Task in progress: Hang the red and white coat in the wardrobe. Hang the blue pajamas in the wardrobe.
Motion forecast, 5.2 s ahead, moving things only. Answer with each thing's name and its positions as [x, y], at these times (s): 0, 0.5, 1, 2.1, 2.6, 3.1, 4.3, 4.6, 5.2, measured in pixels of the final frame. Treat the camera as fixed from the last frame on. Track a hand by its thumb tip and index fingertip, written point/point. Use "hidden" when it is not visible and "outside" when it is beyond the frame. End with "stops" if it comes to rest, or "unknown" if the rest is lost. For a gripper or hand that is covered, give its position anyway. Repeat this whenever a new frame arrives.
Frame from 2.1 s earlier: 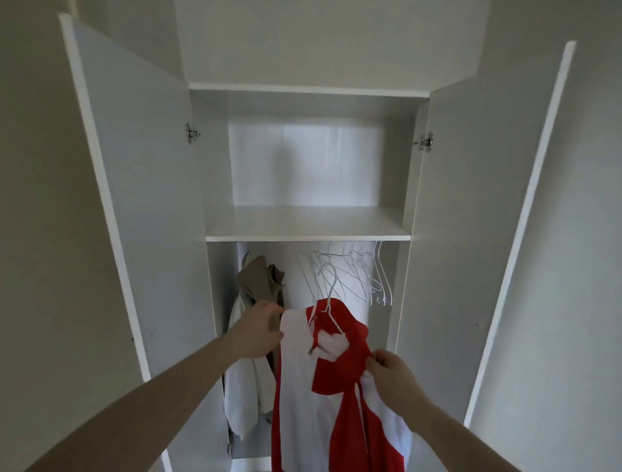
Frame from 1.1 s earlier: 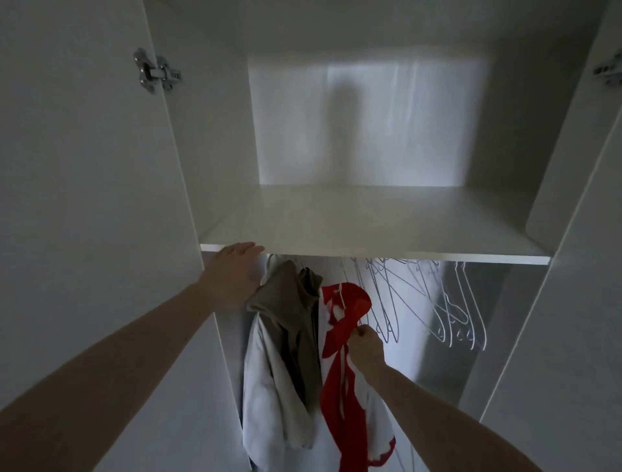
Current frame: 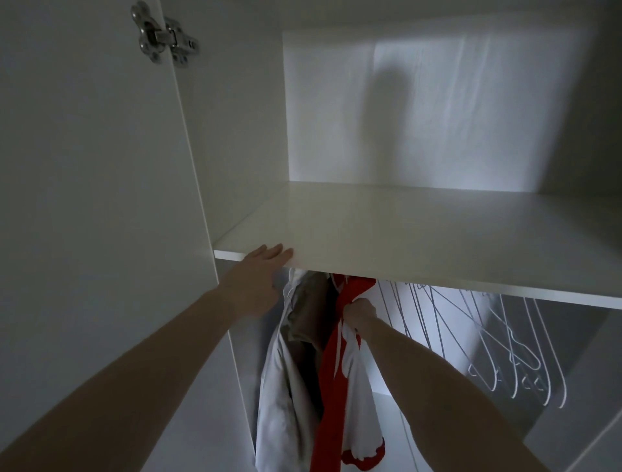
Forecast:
white wire hanger: [392, 316] [392, 316] [392, 316] [381, 321] [376, 459] hidden hidden hidden hidden
left hand: [268, 282]/[288, 241] [268, 284]/[286, 242] [270, 287]/[287, 243] [270, 288]/[286, 245] [314, 391]/[322, 352] outside unknown
right hand: [351, 307]/[347, 314] [346, 326]/[350, 317] [399, 347]/[416, 328] [374, 343]/[366, 347] outside unknown

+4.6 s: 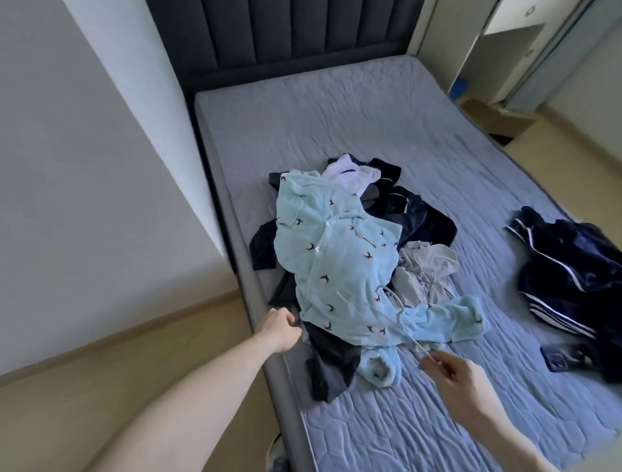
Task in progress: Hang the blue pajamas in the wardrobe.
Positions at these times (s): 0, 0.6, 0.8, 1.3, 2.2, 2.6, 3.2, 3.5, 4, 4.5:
white wire hanger: [408, 336] [418, 311] [421, 294] [546, 326] hidden hidden hidden hidden hidden hidden
light blue patterned pajama top: [338, 261] [346, 265] [349, 250] outside hidden hidden hidden hidden hidden hidden
left hand: [298, 329]/[293, 321] [336, 297]/[329, 301] [337, 280]/[334, 288] outside unknown
right hand: [424, 362]/[429, 380] [425, 328]/[428, 342] [417, 335]/[424, 339] [475, 396]/[483, 364] unknown

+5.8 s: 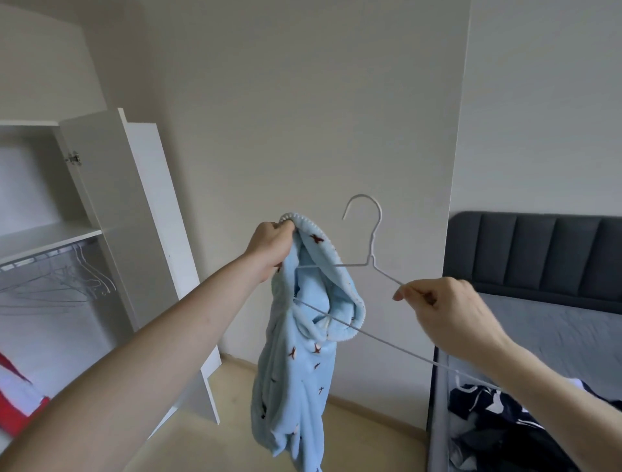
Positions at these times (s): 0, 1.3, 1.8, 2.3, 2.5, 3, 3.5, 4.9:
white wire hanger: [371, 292] [372, 240] [334, 241] [319, 236] [326, 234] [323, 235] [231, 266] [36, 270]
light blue patterned pajama top: [301, 341] [297, 327] [296, 330] [327, 341] [336, 347] [337, 340] [264, 354] [80, 327]
left hand: [289, 222]/[292, 235] [318, 209]/[311, 205] [269, 223]/[275, 228] [278, 246]/[283, 248] [283, 247]/[289, 249] [290, 256]/[303, 261] [262, 316]/[245, 301] [20, 315]/[16, 302]
right hand: [409, 286]/[396, 301] [375, 358]/[365, 388] [433, 311]/[426, 302] [375, 263]/[366, 258] [357, 313]/[344, 296] [382, 274]/[391, 280] [280, 301]/[286, 303] [81, 305]/[89, 308]

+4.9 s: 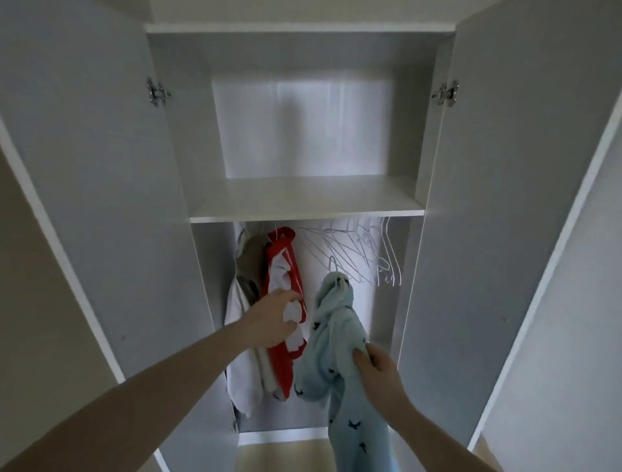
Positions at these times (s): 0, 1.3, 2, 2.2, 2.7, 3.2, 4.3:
light blue patterned pajama top: [342, 370] [297, 259] [290, 264] [284, 264] [286, 263] stops
white wire hanger: hidden [315, 242] [315, 242] [315, 242] [315, 242] [320, 246] [314, 271]
left hand: [294, 322]/[299, 295] [245, 212]/[242, 215] [243, 211]/[244, 210] [242, 212]/[242, 211] [243, 212]/[241, 215] [242, 213]/[241, 216] [276, 291]/[276, 277]
right hand: [356, 351]/[364, 369] [307, 247]/[304, 250] [297, 249]/[300, 248] [289, 247]/[287, 253] [294, 256]/[299, 259] [324, 268]/[331, 262] [331, 308]/[325, 310]

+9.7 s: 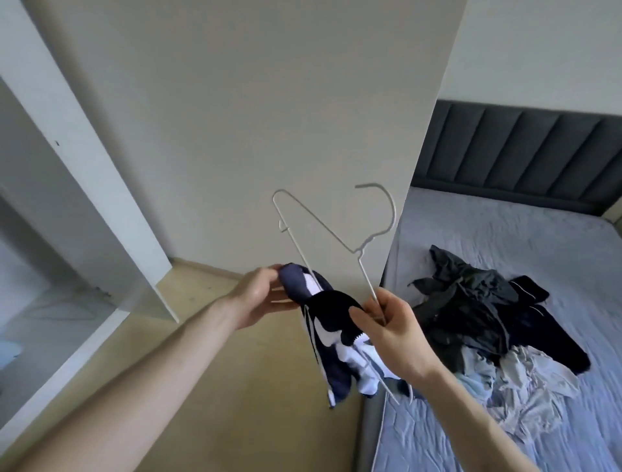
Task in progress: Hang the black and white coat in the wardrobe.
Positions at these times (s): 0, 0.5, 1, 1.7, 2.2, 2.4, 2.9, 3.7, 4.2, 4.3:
white wire hanger: [345, 282] [318, 313] [253, 269] [290, 305] [263, 321] [241, 325] [264, 323] [293, 250] [271, 210] [270, 205]
black and white coat: [330, 336] [240, 378] [238, 380] [211, 342] [163, 335] [180, 333] [244, 342] [214, 305] [236, 292] [236, 291]
left hand: [291, 279]/[309, 278] [242, 297]/[269, 287] [172, 325]/[147, 328] [174, 243]/[165, 261] [161, 226]/[132, 238] [170, 221]/[144, 236] [227, 284]/[206, 304] [200, 206]/[202, 211] [157, 181]/[154, 185] [154, 183]/[150, 186]
right hand: [354, 312]/[384, 321] [284, 328]/[317, 330] [263, 300]/[286, 300] [327, 299]/[309, 308] [298, 311]/[279, 326] [276, 314]/[260, 332] [295, 318]/[282, 344] [265, 360]/[283, 365] [325, 290]/[309, 300] [333, 288]/[317, 296]

